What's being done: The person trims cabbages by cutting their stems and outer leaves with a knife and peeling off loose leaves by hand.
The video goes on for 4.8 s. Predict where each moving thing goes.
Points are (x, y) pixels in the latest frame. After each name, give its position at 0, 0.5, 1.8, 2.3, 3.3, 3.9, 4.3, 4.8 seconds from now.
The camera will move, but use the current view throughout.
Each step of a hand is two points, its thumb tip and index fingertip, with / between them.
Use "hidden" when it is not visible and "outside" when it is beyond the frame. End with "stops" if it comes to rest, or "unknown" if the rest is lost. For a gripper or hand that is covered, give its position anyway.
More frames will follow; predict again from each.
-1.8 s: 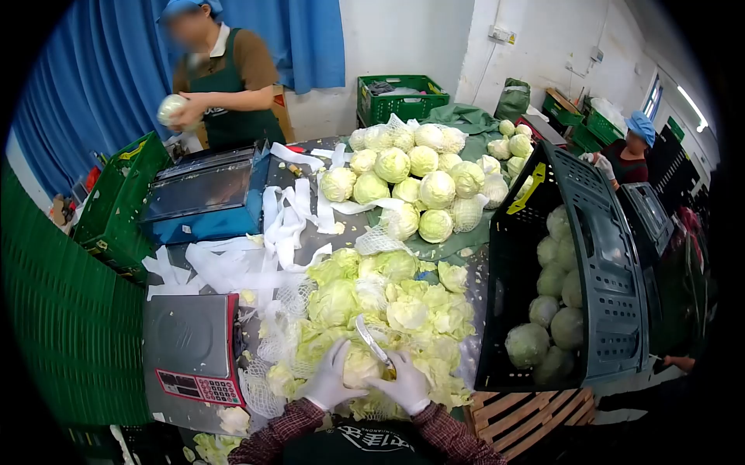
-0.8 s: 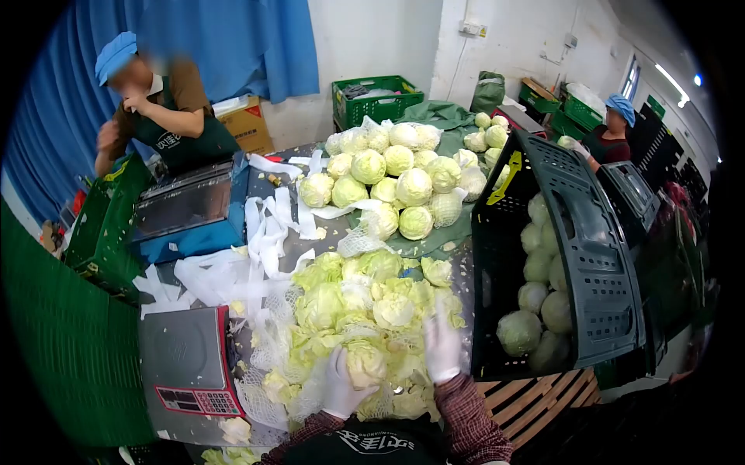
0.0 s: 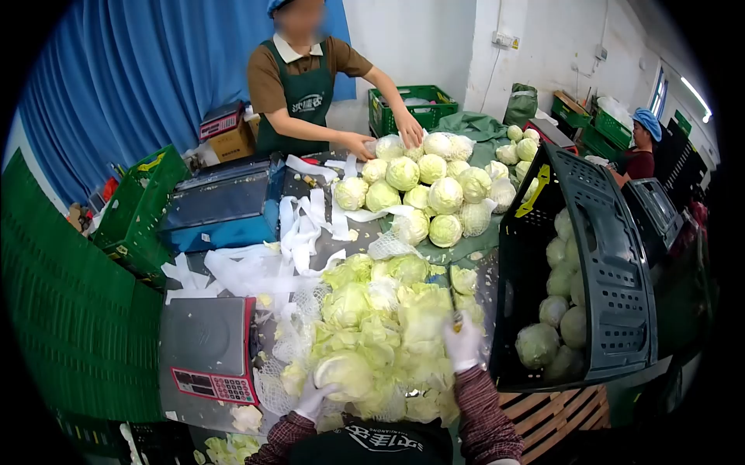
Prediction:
curved knife: (454, 305) (361, 345) hidden (361, 366) (363, 353) (414, 338) (436, 327) (458, 315)
pale cabbage: (343, 375) (350, 372) (362, 369) (357, 379) (345, 374) (347, 361) (340, 351) (340, 356)
left hand: (337, 387)/(323, 364) (355, 407)/(336, 339) (368, 402)/(351, 345) (364, 413)/(348, 349) (358, 409)/(333, 350) (360, 389)/(325, 348) (344, 373)/(339, 356) (360, 379)/(317, 346)
right hand: (438, 331)/(447, 320) (371, 385)/(370, 344) (390, 391)/(373, 379) (381, 389)/(387, 353) (377, 376)/(375, 348) (405, 371)/(419, 336) (377, 377)/(375, 357) (445, 331)/(454, 325)

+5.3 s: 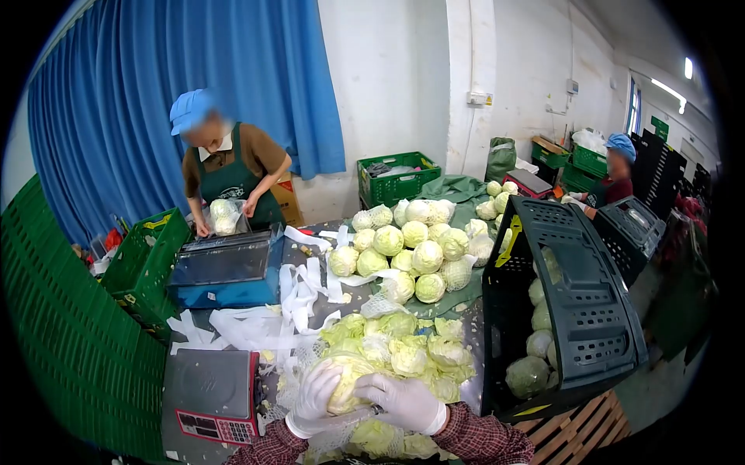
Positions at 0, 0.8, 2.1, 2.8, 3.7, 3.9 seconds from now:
curved knife: (416, 354) (382, 359) (391, 368) hidden (396, 391) (416, 351)
pale cabbage: (346, 385) (333, 389) (339, 389) (373, 386) (377, 377) (365, 377)
left hand: (359, 408)/(340, 375) (322, 407)/(321, 368) (328, 407)/(335, 370) (378, 410)/(355, 360) (388, 394)/(363, 362) (371, 388)/(350, 363)
right hand: (369, 411)/(357, 391) (371, 390)/(376, 361) (382, 399)/(384, 361) (405, 380)/(398, 381) (401, 395)/(408, 396) (423, 365)/(430, 369)

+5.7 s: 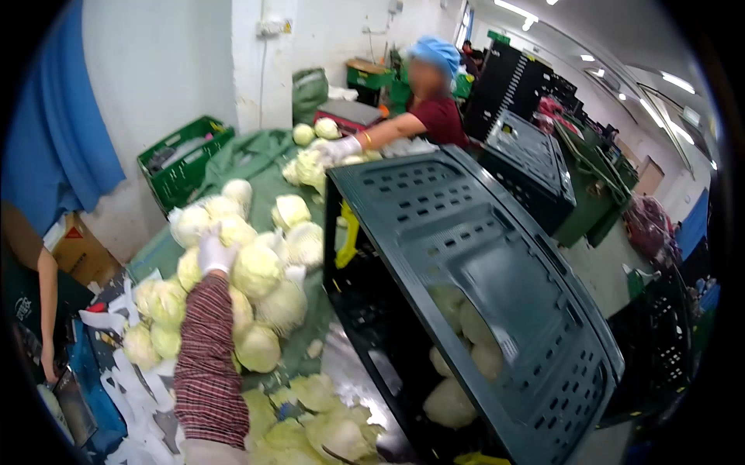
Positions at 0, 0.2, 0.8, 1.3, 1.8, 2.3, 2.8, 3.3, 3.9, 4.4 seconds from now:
light green cabbage: (451, 403) (451, 403) outside outside outside outside outside outside outside outside
left hand: (236, 244)/(218, 224) (263, 265)/(247, 243) (450, 406)/(450, 385) outside outside outside outside outside outside outside

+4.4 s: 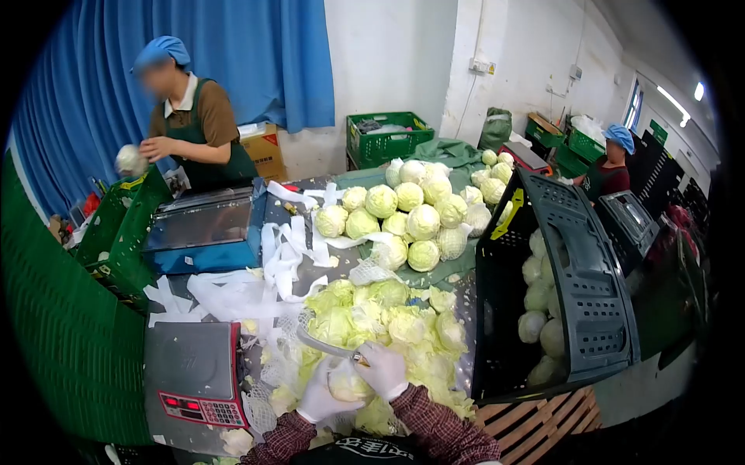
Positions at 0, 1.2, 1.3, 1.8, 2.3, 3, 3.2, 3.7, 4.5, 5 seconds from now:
curved knife: (332, 348) (436, 284) (404, 291) (321, 368) (410, 314) (406, 322) (445, 326) (389, 339) (382, 364) (389, 356)
light green cabbage: (350, 379) (318, 371) (315, 361) (322, 360) (320, 381) (323, 382) (311, 382) (357, 367) (366, 368) (367, 369)
white foam net sleeve: (350, 377) (317, 369) (312, 360) (321, 360) (312, 372) (359, 380) (380, 378) (308, 345) stops
clear plastic wrap: (353, 372) (326, 378) (362, 357) hidden hidden hidden hidden hidden hidden hidden
left hand: (362, 400)/(331, 353) (293, 378)/(313, 362) (288, 367)/(305, 354) (325, 376)/(289, 346) (270, 379)/(310, 358) (292, 373)/(330, 362) (288, 368)/(326, 355) (361, 389)/(330, 334) (378, 388)/(345, 352) (377, 388)/(346, 353)
right hand: (354, 361)/(359, 354) (419, 305)/(422, 323) (397, 326)/(405, 327) (338, 387)/(348, 371) (396, 341)/(401, 332) (374, 370)/(390, 371) (424, 346)/(428, 350) (384, 361)/(363, 365) (390, 389)/(397, 372) (389, 379)/(405, 358)

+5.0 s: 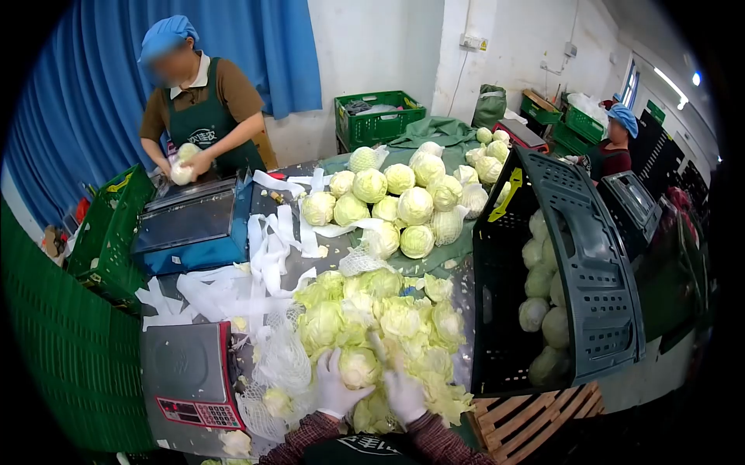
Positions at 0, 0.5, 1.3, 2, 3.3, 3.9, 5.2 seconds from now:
curved knife: (382, 352) (411, 313) (385, 367) (414, 330) (381, 375) (366, 383) (363, 380)
light green cabbage: (359, 367) (331, 369) (363, 372) (371, 376) (363, 374) (368, 372) (361, 402)
left hand: (371, 387)/(336, 352) (317, 393)/(316, 355) (375, 392)/(339, 351) (382, 397)/(346, 363) (374, 397)/(335, 355) (378, 395)/(343, 360) (373, 423)/(345, 383)
right hand: (383, 377)/(399, 354) (403, 340)/(413, 325) (393, 388)/(401, 365) (406, 361)/(431, 332) (390, 399)/(398, 375) (379, 402)/(390, 373) (366, 413)/(372, 380)

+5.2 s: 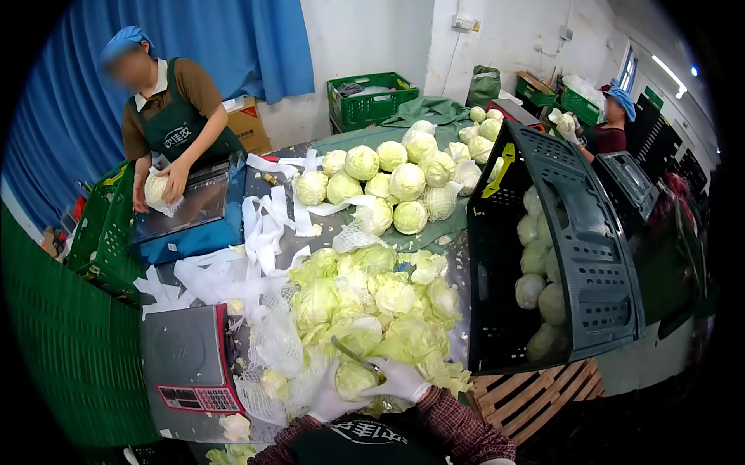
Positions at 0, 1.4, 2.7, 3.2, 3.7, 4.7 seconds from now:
curved knife: (357, 357) (312, 340) (412, 303) (420, 305) (428, 307) hidden
light green cabbage: (356, 380) (289, 327) (332, 260) (361, 209) (376, 182) (376, 182)
plastic-wrapped cabbage: (530, 291) (530, 291) (530, 291) (530, 291) (530, 291) (496, 278)
left hand: (369, 402)/(340, 361) (285, 343)/(282, 318) (315, 260)/(335, 242) unknown
right hand: (362, 391)/(367, 357) (315, 381)/(316, 361) (397, 331)/(397, 315) unknown

